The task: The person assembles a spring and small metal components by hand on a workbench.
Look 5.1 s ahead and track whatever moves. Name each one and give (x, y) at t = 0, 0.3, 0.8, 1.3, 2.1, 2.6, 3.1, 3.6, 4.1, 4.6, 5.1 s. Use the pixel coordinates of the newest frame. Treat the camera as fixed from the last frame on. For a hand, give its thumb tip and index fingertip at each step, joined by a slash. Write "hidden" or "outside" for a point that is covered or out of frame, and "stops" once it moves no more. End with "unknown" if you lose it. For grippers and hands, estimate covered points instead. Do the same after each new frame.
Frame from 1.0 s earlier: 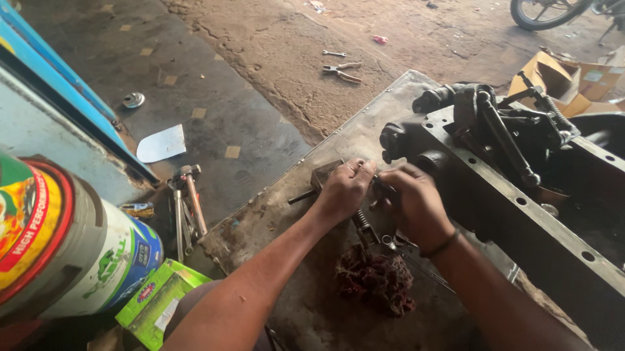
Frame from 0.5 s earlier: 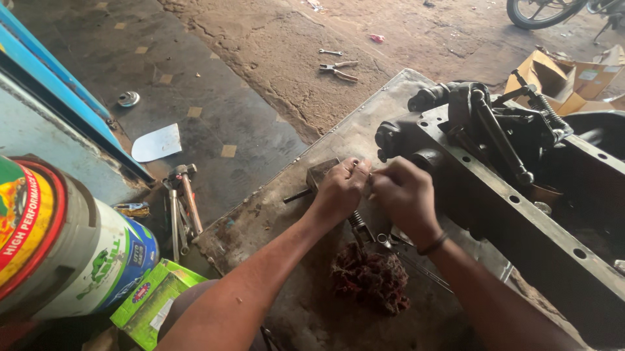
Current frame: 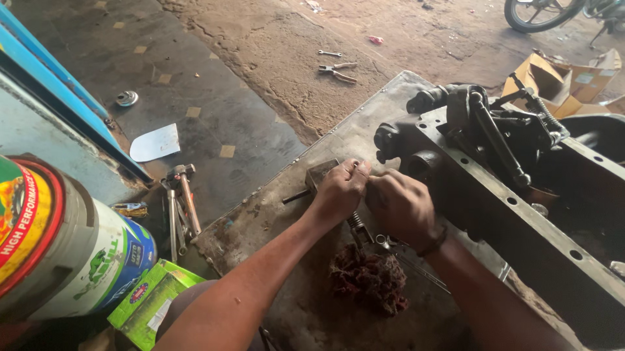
right hand: (371, 184)/(373, 184) (378, 178)/(375, 181) (377, 177)/(375, 176) (373, 180)/(375, 180) (382, 175)/(377, 177) (379, 177)/(374, 178) (364, 185)/(369, 184) (369, 179)/(374, 180) (375, 172)/(372, 174) (378, 173)/(372, 176) (380, 178)/(377, 179)

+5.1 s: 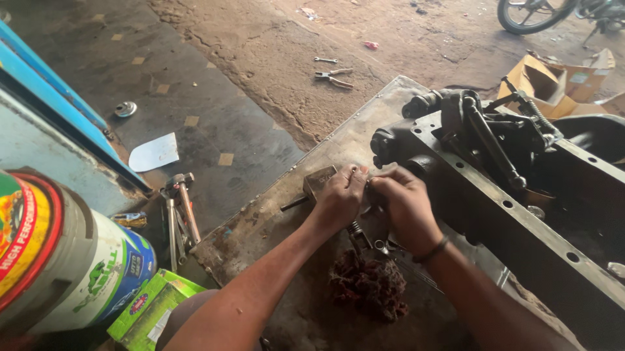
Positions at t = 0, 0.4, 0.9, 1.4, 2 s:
small dark metal valve assembly: (368, 186) (373, 189) (363, 174) stops
left hand: (363, 168)/(364, 174) (366, 167)/(366, 181) (356, 163)/(362, 168) (356, 165)/(366, 166) (359, 158)/(359, 185)
right hand: (377, 183)/(374, 183) (379, 177)/(373, 180) (393, 171)/(386, 168) (389, 174)/(381, 169) (382, 183)/(377, 175)

